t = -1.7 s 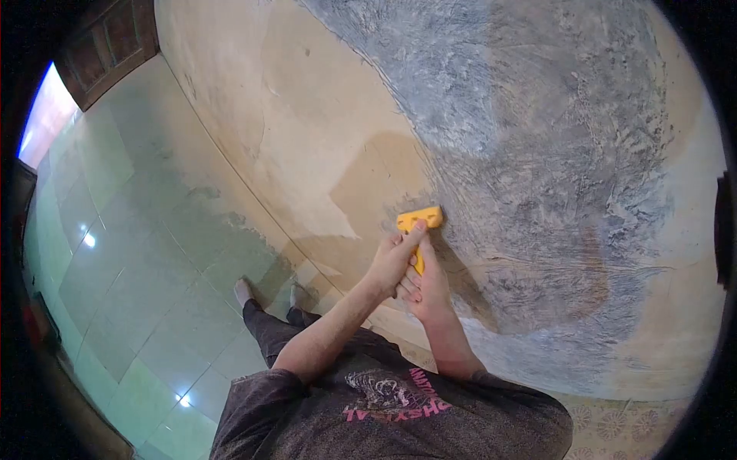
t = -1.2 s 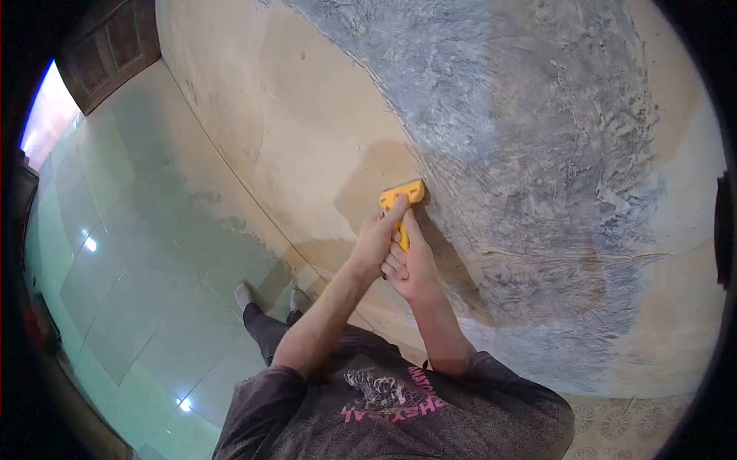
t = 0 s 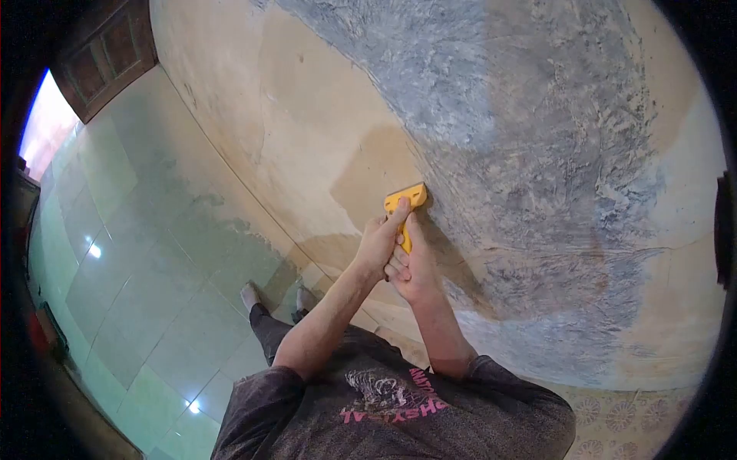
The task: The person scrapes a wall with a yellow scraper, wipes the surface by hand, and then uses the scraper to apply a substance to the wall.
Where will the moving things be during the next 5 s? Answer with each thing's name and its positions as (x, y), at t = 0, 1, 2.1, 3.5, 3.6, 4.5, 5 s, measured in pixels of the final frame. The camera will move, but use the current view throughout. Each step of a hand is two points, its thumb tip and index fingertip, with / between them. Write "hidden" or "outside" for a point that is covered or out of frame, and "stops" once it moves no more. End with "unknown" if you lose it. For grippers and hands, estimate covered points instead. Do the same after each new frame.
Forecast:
yellow scraper: (405, 208) (414, 221) (405, 208) (407, 211) (409, 213) (414, 223) (408, 214)
left hand: (402, 201)/(402, 238) (408, 206)/(408, 240) (404, 202)/(408, 235) (405, 201)/(405, 238) (408, 206)/(407, 243) (414, 213)/(412, 247) (405, 204)/(408, 240)
right hand: (417, 218)/(406, 243) (420, 224)/(410, 249) (414, 218)/(405, 242) (415, 220)/(405, 241) (420, 225)/(408, 246) (424, 231)/(413, 251) (415, 223)/(405, 243)

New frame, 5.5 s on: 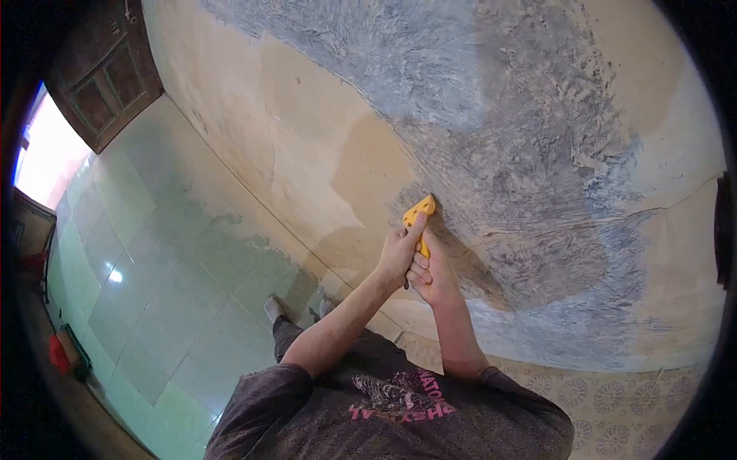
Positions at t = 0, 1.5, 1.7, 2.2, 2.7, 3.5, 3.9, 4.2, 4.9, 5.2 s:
yellow scraper: (419, 219) (410, 207) (401, 196) (408, 204) (407, 201) (410, 202) (399, 192) (409, 197) (411, 202) (415, 204)
left hand: (418, 210)/(419, 240) (409, 203)/(417, 232) (401, 194)/(411, 223) (407, 198)/(412, 231) (408, 196)/(414, 227) (413, 195)/(416, 228) (397, 184)/(407, 219) (410, 190)/(408, 225) (407, 193)/(410, 226) (413, 196)/(415, 229)
right hand: (426, 224)/(417, 243) (422, 218)/(414, 236) (415, 208)/(407, 224) (420, 218)/(410, 236) (417, 213)/(408, 229) (421, 215)/(411, 231) (410, 204)/(401, 219) (417, 210)/(406, 227) (419, 213)/(410, 230) (427, 215)/(415, 232)

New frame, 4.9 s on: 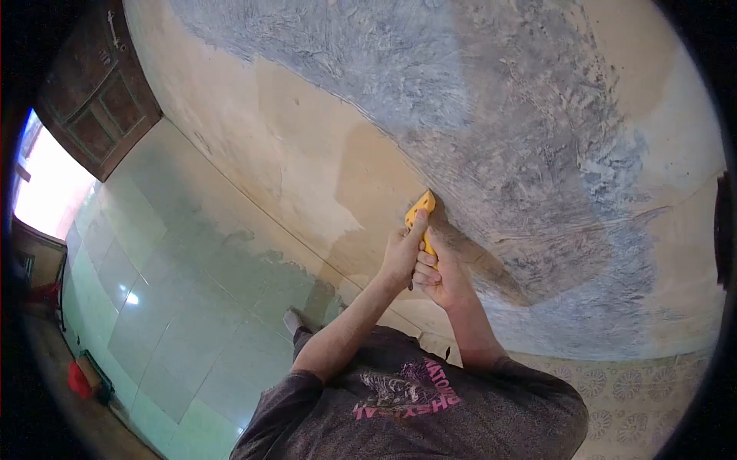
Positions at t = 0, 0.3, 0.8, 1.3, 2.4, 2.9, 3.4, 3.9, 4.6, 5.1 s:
yellow scraper: (421, 215) (425, 217) (425, 218) (418, 212) (419, 216) (390, 196) (421, 211) (394, 191) (442, 234) (431, 225)
left hand: (417, 208)/(422, 239) (422, 209)/(427, 241) (419, 212)/(426, 241) (412, 207)/(418, 237) (416, 209)/(422, 239) (382, 194)/(392, 224) (418, 208)/(423, 238) (394, 189)/(403, 218) (439, 226)/(437, 251) (424, 217)/(429, 242)
right hand: (430, 226)/(423, 243) (438, 227)/(428, 245) (433, 231)/(426, 246) (422, 226)/(415, 242) (428, 233)/(418, 246) (398, 209)/(392, 224) (434, 224)/(425, 241) (406, 206)/(398, 221) (451, 239)/(439, 259) (438, 233)/(426, 251)

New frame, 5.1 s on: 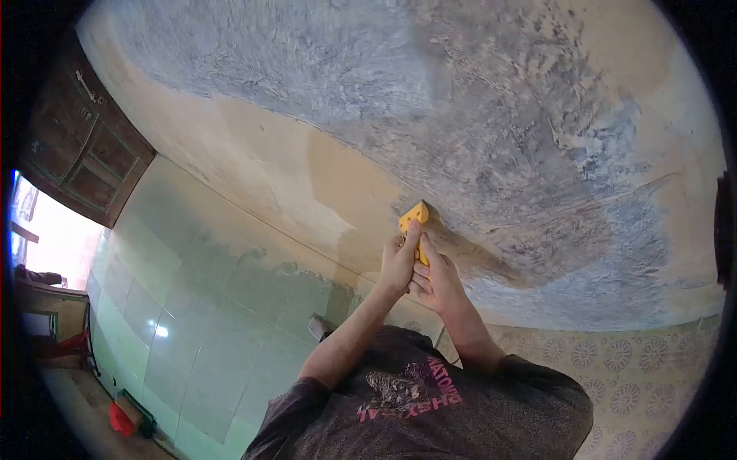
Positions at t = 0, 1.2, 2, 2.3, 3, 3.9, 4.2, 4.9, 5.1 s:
yellow scraper: (416, 224) (416, 220) (391, 201) (379, 195) (418, 213) (396, 200) (347, 171) (390, 199) (334, 162)
left hand: (407, 218)/(417, 242) (413, 216)/(421, 245) (381, 200)/(400, 225) (369, 195)/(387, 220) (409, 209)/(414, 240) (387, 193)/(397, 223) (344, 173)/(367, 201) (376, 190)/(391, 219) (326, 164)/(347, 192)
right hand: (423, 232)/(413, 253) (430, 231)/(419, 254) (402, 213)/(395, 231) (388, 209)/(383, 229) (427, 223)/(417, 245) (403, 210)/(395, 231) (366, 186)/(360, 206) (398, 205)/(392, 226) (350, 176)/(346, 197)

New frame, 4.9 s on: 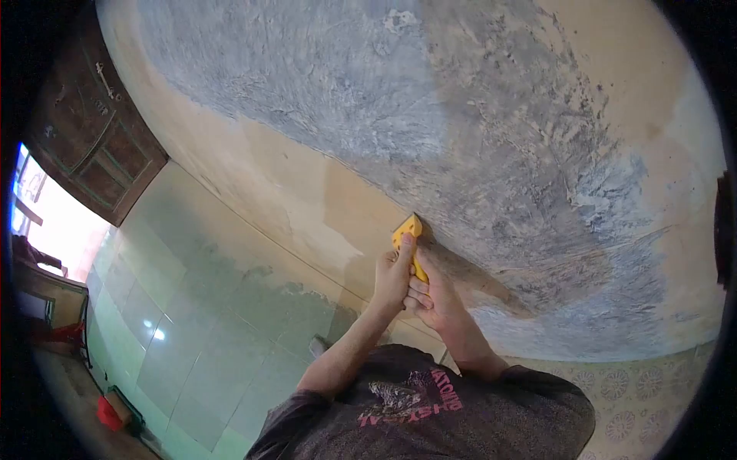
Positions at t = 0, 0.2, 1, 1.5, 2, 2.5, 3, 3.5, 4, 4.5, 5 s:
yellow scraper: (409, 238) (358, 200) (401, 235) (430, 259) (436, 269) (449, 274) (377, 328) (367, 352) (373, 396) (359, 419) (328, 406)
left hand: (396, 229)/(408, 257) (350, 201)/(368, 229) (397, 240)/(411, 263) (425, 256)/(435, 278) (426, 266)/(438, 290) (441, 274)/(449, 297) (378, 326)/(380, 341) (367, 359)/(365, 363) (370, 398)/(373, 401) (359, 425)/(360, 427) (326, 408)/(327, 412)
right hand: (417, 245)/(410, 264) (373, 214)/(368, 234) (414, 252)/(408, 267) (438, 270)/(431, 284) (443, 283)/(437, 293) (456, 289)/(450, 302) (381, 329)/(374, 343) (375, 363)/(359, 374) (372, 408)/(360, 404) (361, 426)/(351, 434) (337, 414)/(324, 427)

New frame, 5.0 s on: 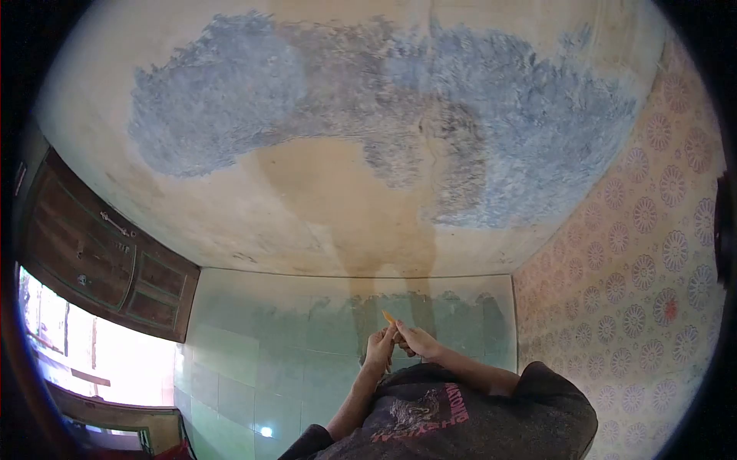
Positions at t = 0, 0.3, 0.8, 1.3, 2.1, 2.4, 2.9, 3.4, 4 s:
yellow scraper: (390, 320) (334, 315) (298, 311) (301, 273) (319, 200) (316, 192) (316, 185) (328, 183) (328, 182)
left hand: (391, 324)/(397, 332) (336, 322)/(344, 330) (296, 314)/(311, 323) (297, 275)/(300, 289) (315, 203)/(320, 215) (311, 191)/(314, 205) (311, 182)/(325, 195) (317, 181)/(331, 199) (317, 176)/(327, 196)
right hand: (399, 320)/(397, 342) (343, 320)/(344, 340) (306, 316)/(304, 330) (306, 279)/(300, 292) (315, 212)/(321, 210) (306, 202)/(319, 199) (304, 194)/(318, 186) (314, 193)/(328, 183) (315, 191)/(329, 184)

